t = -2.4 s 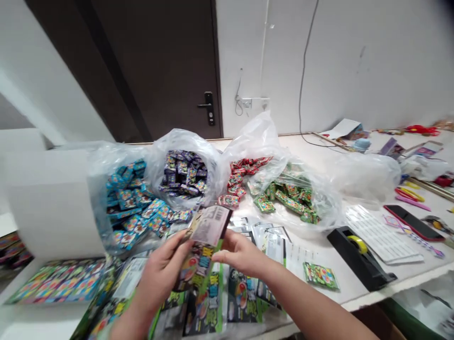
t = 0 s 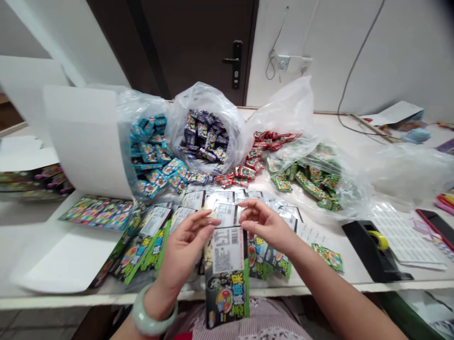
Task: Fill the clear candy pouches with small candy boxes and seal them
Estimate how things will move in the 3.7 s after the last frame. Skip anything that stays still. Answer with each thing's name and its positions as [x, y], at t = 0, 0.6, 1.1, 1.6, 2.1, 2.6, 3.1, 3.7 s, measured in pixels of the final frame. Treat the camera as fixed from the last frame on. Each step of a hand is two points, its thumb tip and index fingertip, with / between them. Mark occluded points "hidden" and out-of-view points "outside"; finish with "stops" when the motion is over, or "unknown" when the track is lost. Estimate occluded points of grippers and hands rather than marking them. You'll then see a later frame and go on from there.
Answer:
clear pouch with black and green printed card: [227, 275] [220, 283] [222, 282] [224, 283] [223, 280] [224, 264] [225, 268] [227, 274]
left hand: [213, 226]/[209, 216] [215, 230]/[215, 238] [215, 231]/[216, 239] [216, 244]/[223, 241] [213, 243]/[218, 239] [214, 226]/[208, 221] unknown
right hand: [241, 225]/[240, 218] [233, 229]/[238, 236] [238, 242]/[236, 240] [242, 242]/[241, 243] [243, 239]/[240, 237] [308, 222]/[304, 218] [334, 238]/[335, 241] [231, 224]/[232, 228]

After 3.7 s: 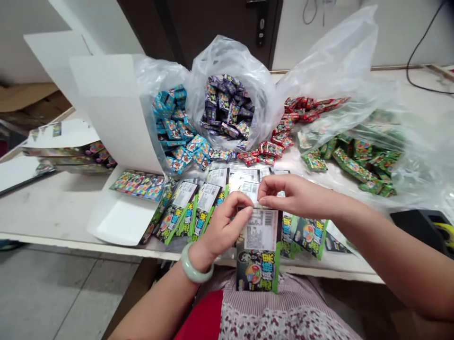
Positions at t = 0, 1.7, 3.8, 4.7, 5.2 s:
clear pouch with black and green printed card: [258, 250] [232, 207] [260, 196] [248, 202] [233, 193]
small green candy box: hidden [333, 160] [283, 196] [275, 200] hidden
left hand: [251, 208]/[253, 211] [214, 209]/[207, 184] [241, 208]/[246, 177] [238, 223]/[243, 184] [230, 212]/[225, 175]
right hand: [260, 202]/[262, 205] [322, 159]/[324, 159] [287, 211]/[275, 182] [280, 214]/[264, 188] [264, 185]/[254, 175]

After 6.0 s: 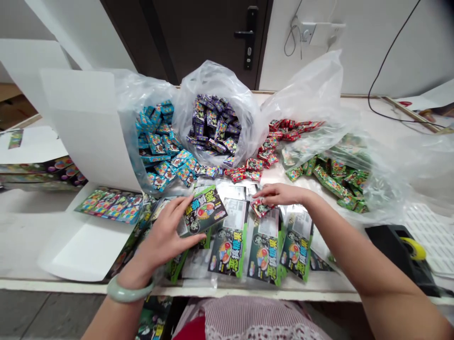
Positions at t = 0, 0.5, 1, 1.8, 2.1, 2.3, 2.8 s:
clear pouch with black and green printed card: [203, 212] [214, 219] [214, 226] [194, 226] [184, 228] [174, 226] [177, 224]
small red candy box: [260, 208] [266, 202] [245, 223] hidden hidden hidden hidden
small purple candy box: hidden hidden [205, 174] [205, 174] [202, 171] [217, 184] [227, 209]
left hand: [203, 232]/[195, 195] [209, 240]/[206, 202] [210, 250]/[207, 207] [195, 251]/[184, 207] [189, 253]/[173, 210] [181, 250]/[165, 209] [182, 244]/[169, 209]
right hand: [263, 200]/[254, 196] [265, 219]/[263, 190] [253, 236]/[237, 209] [212, 171]/[212, 173] [201, 171]/[203, 168] [210, 178]/[211, 181] [231, 203]/[226, 202]

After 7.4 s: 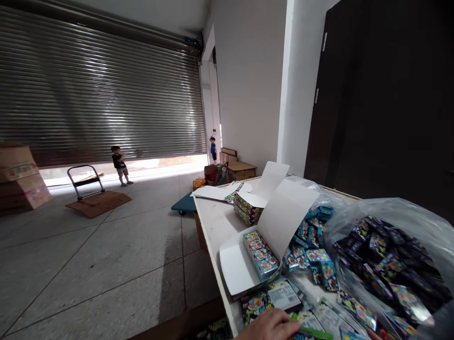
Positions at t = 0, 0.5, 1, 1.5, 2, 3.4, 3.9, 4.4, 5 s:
clear pouch with black and green printed card: [310, 333] outside [303, 331] [306, 326] outside outside outside outside outside
left hand: outside/[300, 325] outside/[301, 326] outside/[295, 305] outside/[303, 299] outside/[322, 316] outside unknown

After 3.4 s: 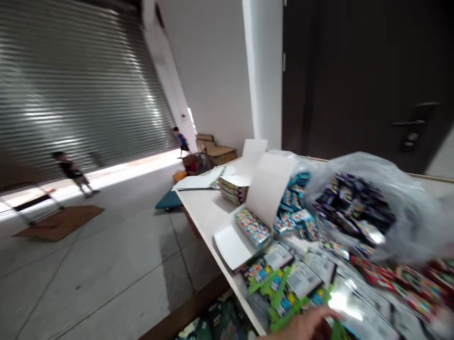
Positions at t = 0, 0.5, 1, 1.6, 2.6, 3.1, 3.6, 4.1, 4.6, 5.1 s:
clear pouch with black and green printed card: [337, 331] outside outside outside outside outside outside outside [300, 283] [252, 222]

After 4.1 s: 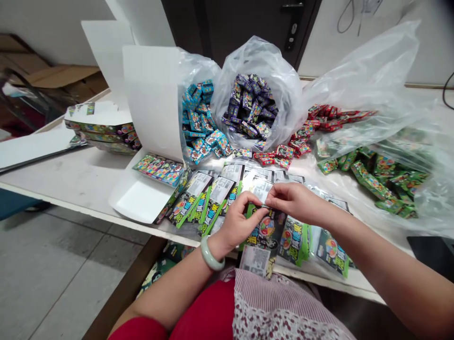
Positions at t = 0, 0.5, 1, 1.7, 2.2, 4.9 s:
clear pouch with black and green printed card: [262, 241] [189, 213] [151, 171] [154, 169] stops
second clear pouch with black and green printed card: [294, 236] [294, 236] [294, 236] [294, 236] [287, 226] hidden
left hand: [264, 209]/[259, 206] [171, 222]/[175, 201] [152, 191]/[160, 180] [189, 174]/[189, 166] [275, 239]/[277, 200] unknown
right hand: [264, 201]/[271, 207] [270, 203]/[264, 206] [273, 219]/[271, 220] [306, 194]/[303, 190] [284, 215]/[287, 195] unknown

